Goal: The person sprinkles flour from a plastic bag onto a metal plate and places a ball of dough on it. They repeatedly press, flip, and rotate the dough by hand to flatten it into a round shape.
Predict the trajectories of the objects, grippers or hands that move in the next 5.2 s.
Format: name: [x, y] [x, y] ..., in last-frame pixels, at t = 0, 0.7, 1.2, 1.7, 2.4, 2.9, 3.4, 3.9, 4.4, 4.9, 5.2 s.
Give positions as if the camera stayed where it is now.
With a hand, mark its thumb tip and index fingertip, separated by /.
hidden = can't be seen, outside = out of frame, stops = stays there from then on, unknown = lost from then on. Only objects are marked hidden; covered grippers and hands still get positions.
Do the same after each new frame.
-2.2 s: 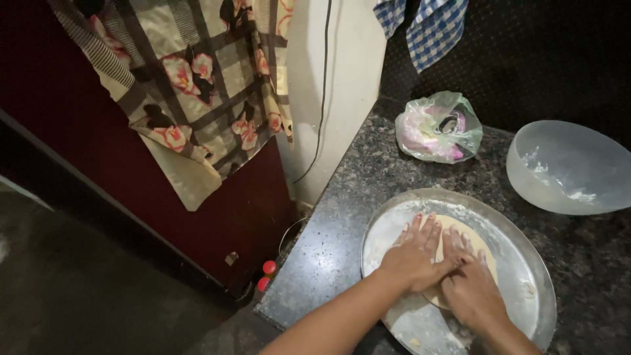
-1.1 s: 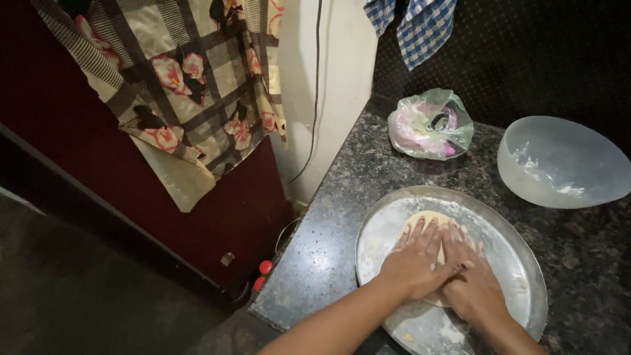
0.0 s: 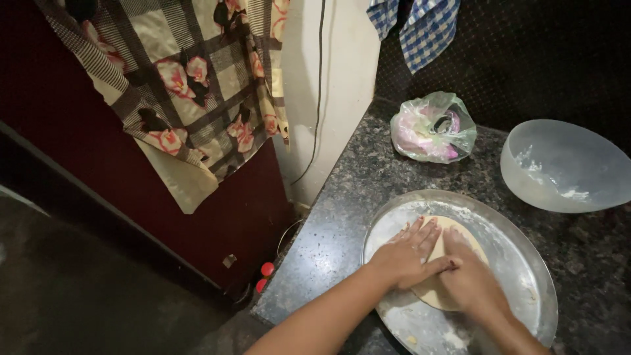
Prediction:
flat round of pale dough: [447, 263] [452, 257] [447, 259] [453, 263] [449, 259] [444, 257] [440, 257] [433, 255] stops
left hand: [454, 263]/[436, 224] [462, 257]/[426, 209] [459, 275]/[432, 227] [457, 264]/[438, 221] [381, 192]/[405, 196] [422, 218]/[426, 228] [420, 212]/[413, 206] [387, 198]/[402, 201] stops
right hand: [436, 261]/[451, 229] [480, 239]/[491, 223] [440, 262]/[459, 229] [443, 259]/[447, 227] [456, 239]/[461, 224] [473, 234]/[474, 223] [460, 247]/[471, 227] [422, 245]/[444, 219] [405, 246]/[419, 216] [405, 249]/[397, 228] [393, 277]/[392, 243]

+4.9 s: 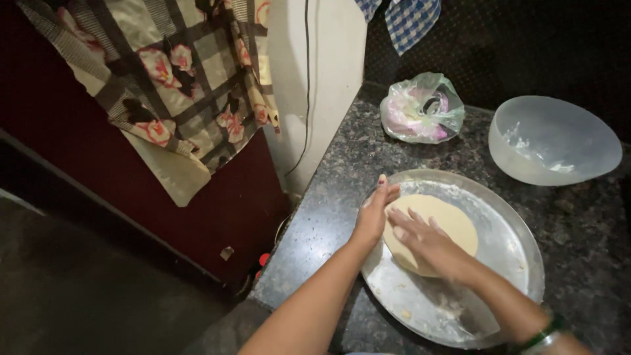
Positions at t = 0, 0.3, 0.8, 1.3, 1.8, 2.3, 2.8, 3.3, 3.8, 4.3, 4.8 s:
right hand: [402, 235]/[394, 214] [392, 263]/[389, 230] [405, 267]/[394, 242] [448, 254]/[434, 228] [426, 267]/[439, 224] [423, 245]/[448, 213] [412, 214]/[431, 202] [398, 235]/[415, 201] [386, 243]/[396, 209] [394, 259]/[388, 221] [426, 256]/[413, 231]

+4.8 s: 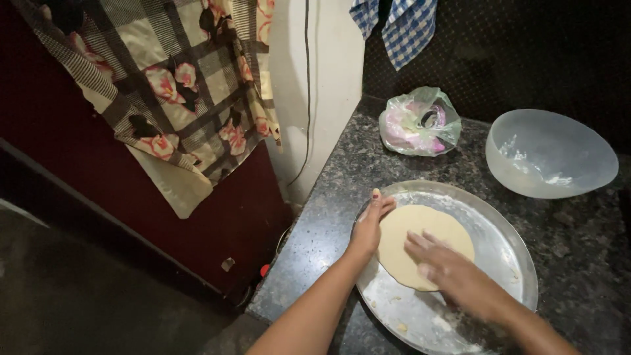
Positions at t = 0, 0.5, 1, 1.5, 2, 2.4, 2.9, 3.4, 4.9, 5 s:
flat round of pale dough: [425, 248] [421, 248] [425, 246] [428, 249] [429, 253] [427, 253] [429, 251] [439, 250] stops
left hand: [373, 196]/[391, 201] [393, 203]/[397, 199] [417, 224]/[414, 201] [436, 220]/[437, 208] [436, 208]/[433, 210] [425, 219]/[421, 212] [418, 226]/[410, 218] [420, 223]/[415, 219] [418, 248]/[410, 241] [418, 244]/[410, 240]
right hand: [420, 265]/[408, 241] [436, 252]/[436, 230] [441, 231]/[439, 220] [459, 215]/[451, 216] [450, 218]/[448, 218] [446, 230]/[446, 221] [446, 222]/[448, 217] [455, 232]/[455, 224] [433, 218]/[430, 206] [437, 211]/[438, 196]

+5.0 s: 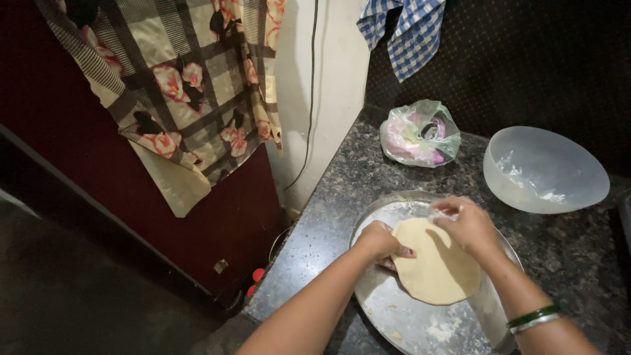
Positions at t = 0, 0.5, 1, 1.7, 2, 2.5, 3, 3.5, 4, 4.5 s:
flat round of pale dough: [436, 261] [436, 260] [435, 258] [428, 267] [430, 264] [424, 271] [423, 268] [428, 263] stops
left hand: [414, 253]/[406, 248] [404, 245]/[396, 233] [403, 261]/[398, 260] [401, 243]/[387, 221] [400, 236]/[388, 211] [403, 236]/[385, 212] [404, 245]/[394, 230] [412, 237]/[404, 226] [415, 237]/[411, 234] [415, 223]/[415, 222]
right hand: [434, 221]/[435, 206] [406, 279]/[419, 234] [443, 242]/[447, 231] [448, 250]/[459, 246] [436, 240]/[445, 242] [445, 240]/[442, 251] [439, 236]/[440, 242] [436, 237]/[431, 238] [437, 233]/[436, 231] [432, 229]/[428, 227]

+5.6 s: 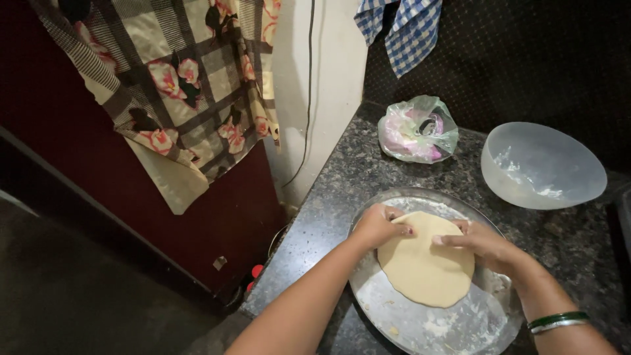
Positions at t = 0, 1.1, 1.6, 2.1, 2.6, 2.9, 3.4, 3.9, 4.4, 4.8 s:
left hand: [412, 234]/[407, 226] [416, 242]/[413, 230] [417, 230]/[412, 215] [417, 235]/[420, 219] [415, 246]/[414, 232] [417, 231]/[416, 220] [416, 246]/[412, 230] [415, 235]/[411, 220] [416, 236]/[413, 221] [414, 248]/[412, 233]
right hand: [436, 240]/[431, 238] [443, 233]/[439, 221] [448, 236]/[450, 227] [453, 232]/[440, 226] [446, 233]/[445, 226] [447, 242]/[440, 234] [453, 235]/[452, 226] [453, 239]/[448, 243] [455, 234]/[448, 236] [454, 233]/[452, 227]

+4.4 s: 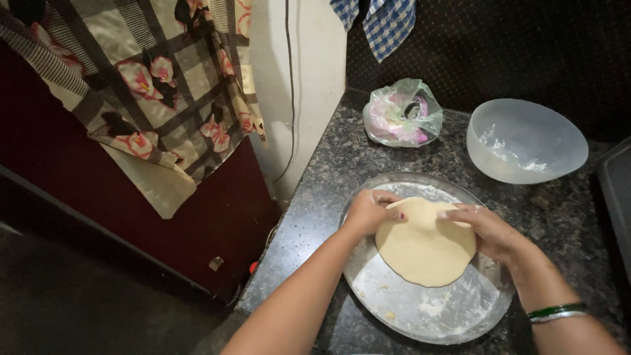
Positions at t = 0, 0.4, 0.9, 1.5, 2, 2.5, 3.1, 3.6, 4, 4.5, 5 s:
left hand: [404, 221]/[401, 205] [404, 232]/[401, 217] [409, 227]/[410, 215] [411, 230]/[406, 218] [413, 232]/[410, 219] [406, 229]/[404, 214] [401, 218]/[399, 201] [413, 220]/[417, 203] [410, 227]/[408, 215] [409, 215]/[403, 210] [416, 211]/[412, 207]
right hand: [442, 215]/[436, 217] [442, 214]/[439, 208] [437, 225]/[438, 227] [436, 217]/[434, 214] [435, 213]/[438, 206] [435, 223]/[434, 212] [455, 220]/[444, 226] [437, 217]/[439, 208] [444, 214]/[447, 207] [445, 217]/[440, 225] [436, 211]/[435, 212]

